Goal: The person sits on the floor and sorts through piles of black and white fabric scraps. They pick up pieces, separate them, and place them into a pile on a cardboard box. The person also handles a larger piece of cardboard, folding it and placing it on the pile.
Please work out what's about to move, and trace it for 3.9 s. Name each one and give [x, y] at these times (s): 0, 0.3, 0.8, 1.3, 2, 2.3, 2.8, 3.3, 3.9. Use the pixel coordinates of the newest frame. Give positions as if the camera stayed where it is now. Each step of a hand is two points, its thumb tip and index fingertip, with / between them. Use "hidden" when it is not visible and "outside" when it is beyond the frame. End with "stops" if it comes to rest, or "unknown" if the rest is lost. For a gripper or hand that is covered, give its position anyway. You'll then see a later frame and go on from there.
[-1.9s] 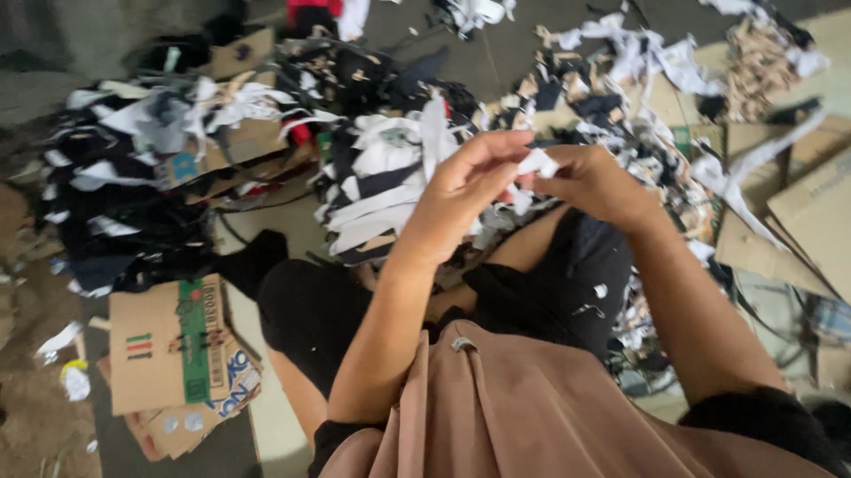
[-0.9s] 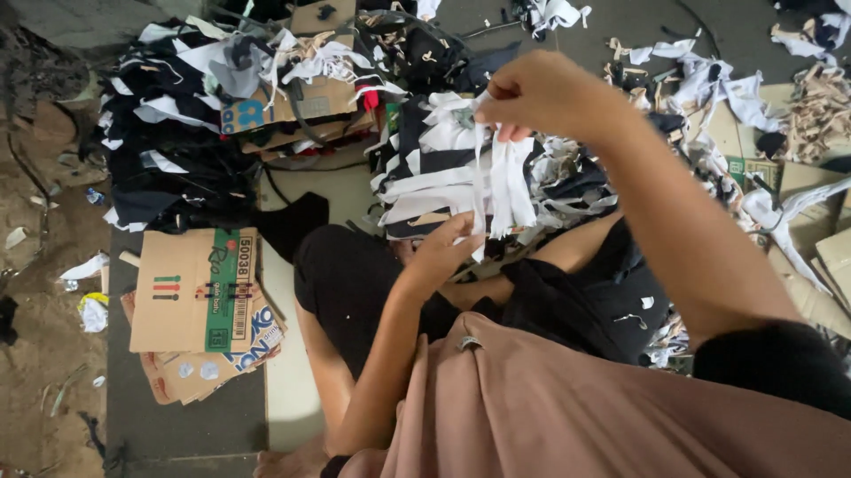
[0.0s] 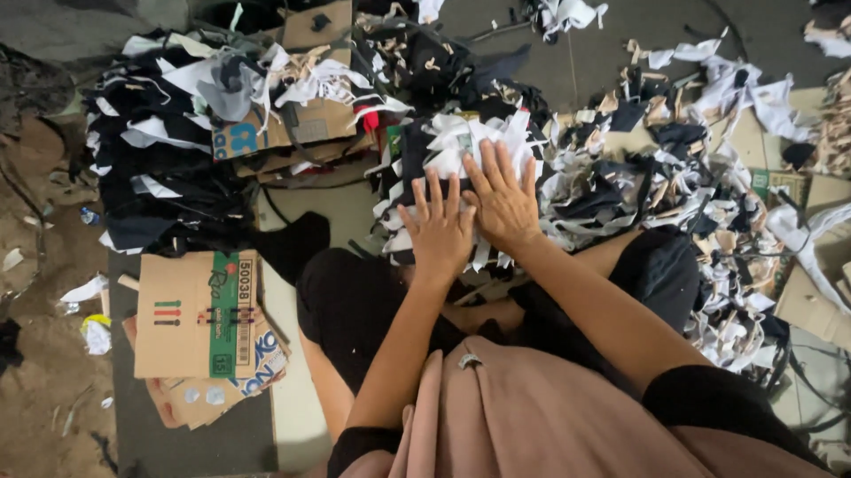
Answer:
narrow black fabric strip: hidden hidden [627, 183] [648, 192] [483, 174] [458, 169] [462, 175] stops
left hand: [473, 211]/[453, 177] [482, 203]/[460, 169] [613, 231]/[604, 190] [641, 233]/[642, 189] [493, 248]/[478, 197] [444, 251]/[419, 207] [466, 261]/[438, 218] [477, 271]/[457, 226] [639, 261]/[646, 213]
right hand: [461, 194]/[464, 156] [483, 183]/[484, 153] [643, 184]/[653, 188] [667, 195]/[669, 198] [489, 176]/[485, 162] [463, 192]/[466, 157] [445, 194]/[442, 152] [453, 196]/[453, 155] [674, 228]/[678, 214]

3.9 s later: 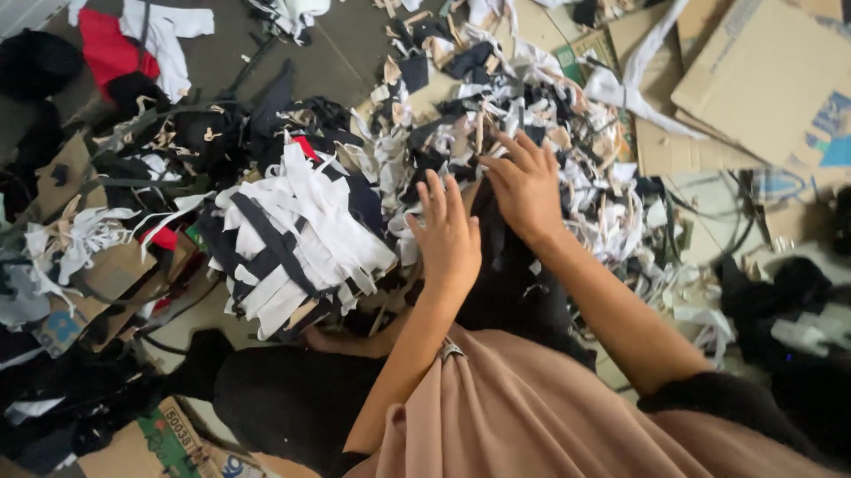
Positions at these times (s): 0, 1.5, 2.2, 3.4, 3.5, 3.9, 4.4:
black fabric strip with white mark: hidden [375, 262] [342, 334] [270, 228] stops
left hand: [473, 223]/[449, 179] [383, 301]/[375, 279] [342, 385]/[349, 352] [319, 309]/[271, 293] [332, 304]/[280, 290] [334, 315]/[280, 294] [369, 288]/[327, 259]
right hand: [487, 173]/[481, 160] [338, 318]/[328, 298] [280, 422]/[303, 398] [256, 286]/[238, 248] [252, 289]/[235, 250] [335, 225]/[313, 219] [394, 228]/[398, 217]

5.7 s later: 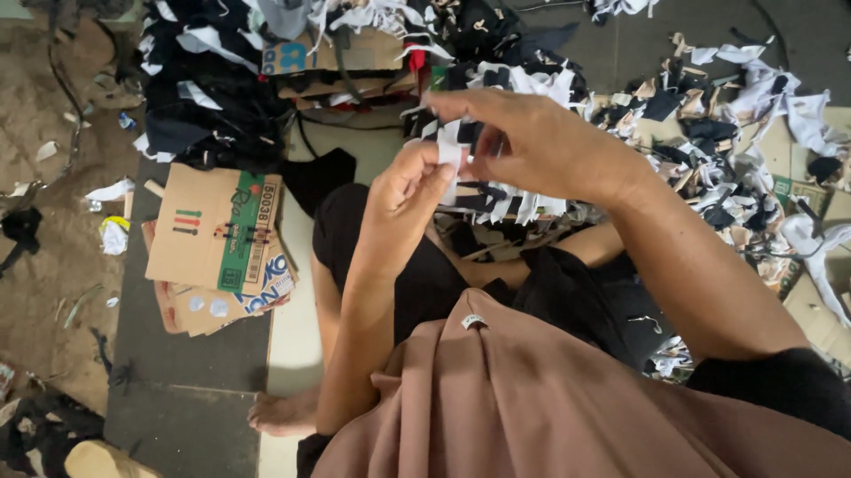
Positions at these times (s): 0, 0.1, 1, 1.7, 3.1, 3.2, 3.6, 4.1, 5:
white fabric strip: [449, 153] [444, 157] [460, 133] hidden [461, 130] stops
white fabric strip: hidden hidden hidden hidden [649, 197] [629, 182] [615, 166] [666, 171] [519, 176]
left hand: [449, 169]/[459, 168] [443, 170]/[451, 163] [466, 211]/[449, 177] [486, 210]/[466, 167] [551, 210]/[564, 169] [547, 210]/[556, 170] [523, 208]/[531, 170] [582, 193]/[579, 151] [502, 167]/[523, 136]
right hand: [469, 171]/[429, 99] [452, 172]/[443, 161] [487, 57]/[487, 59] [456, 118]/[461, 91] [677, 177]/[668, 167] [675, 174]/[663, 172] [622, 175]/[627, 183] [677, 156]/[660, 174] [517, 221]/[509, 196]

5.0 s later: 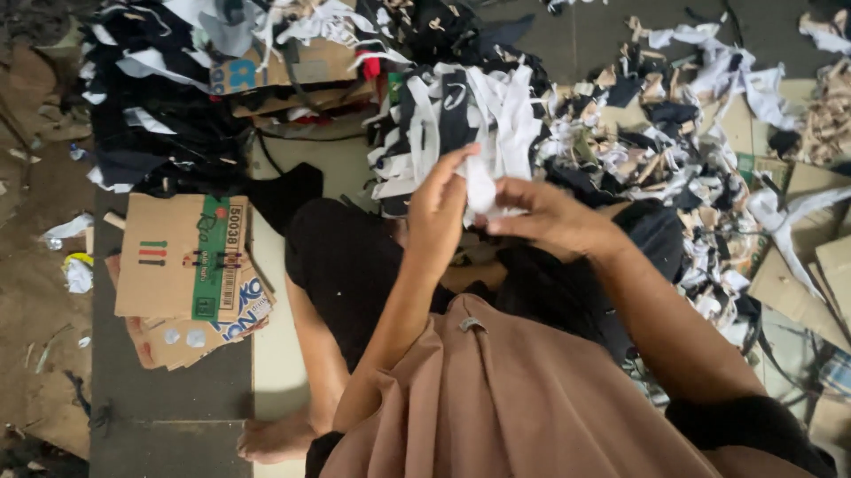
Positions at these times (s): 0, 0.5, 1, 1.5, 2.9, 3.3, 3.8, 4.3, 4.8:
white fabric strip: [479, 186] [405, 155] [411, 146] [408, 131] stops
dark navy fabric strip: hidden hidden hidden hidden [583, 150] [585, 191] [554, 187] [523, 202] [597, 183]
curved dark navy fabric strip: hidden hidden hidden hidden hidden [588, 198] [558, 200] [529, 198] [486, 204]
left hand: [459, 181]/[477, 147] [371, 214]/[369, 190] [403, 213]/[396, 187] [395, 206]/[375, 176] [510, 208]/[506, 167] [559, 205]/[567, 181] [534, 203]/[535, 171] [532, 212]/[529, 183] [461, 181]/[459, 169]
right hand: [480, 234]/[471, 208] [437, 103]/[433, 92] [387, 66]/[390, 58] [380, 151]/[381, 116] [587, 161]/[590, 160] [605, 195]/[613, 182] [584, 185]/[580, 193] [535, 200]/[538, 195] [658, 146]/[651, 141]

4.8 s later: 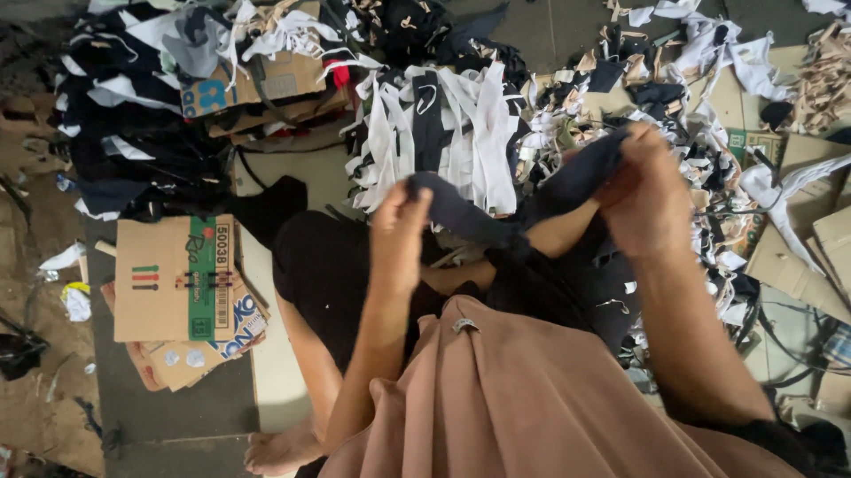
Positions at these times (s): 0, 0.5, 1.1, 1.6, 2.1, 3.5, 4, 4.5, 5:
dark navy fabric strip: [574, 179] [525, 174] [476, 109] stops
curved dark navy fabric strip: [459, 212] [389, 210] [443, 182] [466, 172] [464, 205] [429, 138] [416, 130] stops
left hand: [433, 190]/[431, 177] [371, 202]/[373, 192] [435, 166]/[434, 153] [465, 170]/[465, 164] [374, 188]/[375, 189] [408, 112]/[391, 78] [427, 131]/[402, 98] [397, 153]/[369, 125] [414, 166]/[390, 139]
right hand: [626, 144]/[620, 138] [536, 128]/[534, 140] [461, 131]/[461, 129] [469, 156]/[473, 153] [590, 174]/[595, 177] [445, 77]/[448, 64] [428, 135]/[430, 98] [409, 162]/[403, 118] [409, 184]/[398, 150]

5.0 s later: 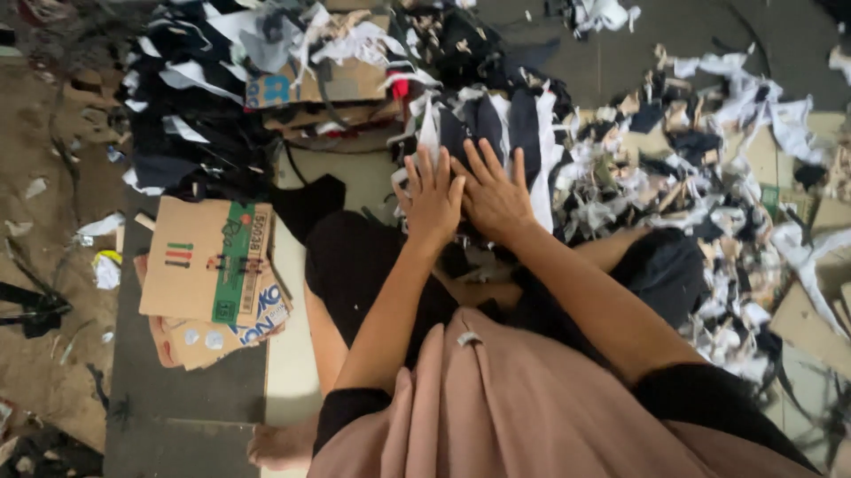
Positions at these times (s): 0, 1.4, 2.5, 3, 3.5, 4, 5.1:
plain square cardboard piece: hidden outside outside [845, 287] [539, 154] [482, 160] [487, 153]
left hand: [462, 178]/[442, 149] [688, 183]/[664, 128] [839, 264]/[803, 246] [771, 266]/[766, 258] [450, 165]/[442, 136] [453, 198]/[426, 161] [469, 163]/[447, 135]
right hand: [455, 194]/[448, 160] [660, 178]/[670, 148] [740, 288]/[767, 286] outside [595, 172]/[591, 169] [525, 168]/[551, 142] [457, 160]/[450, 128]

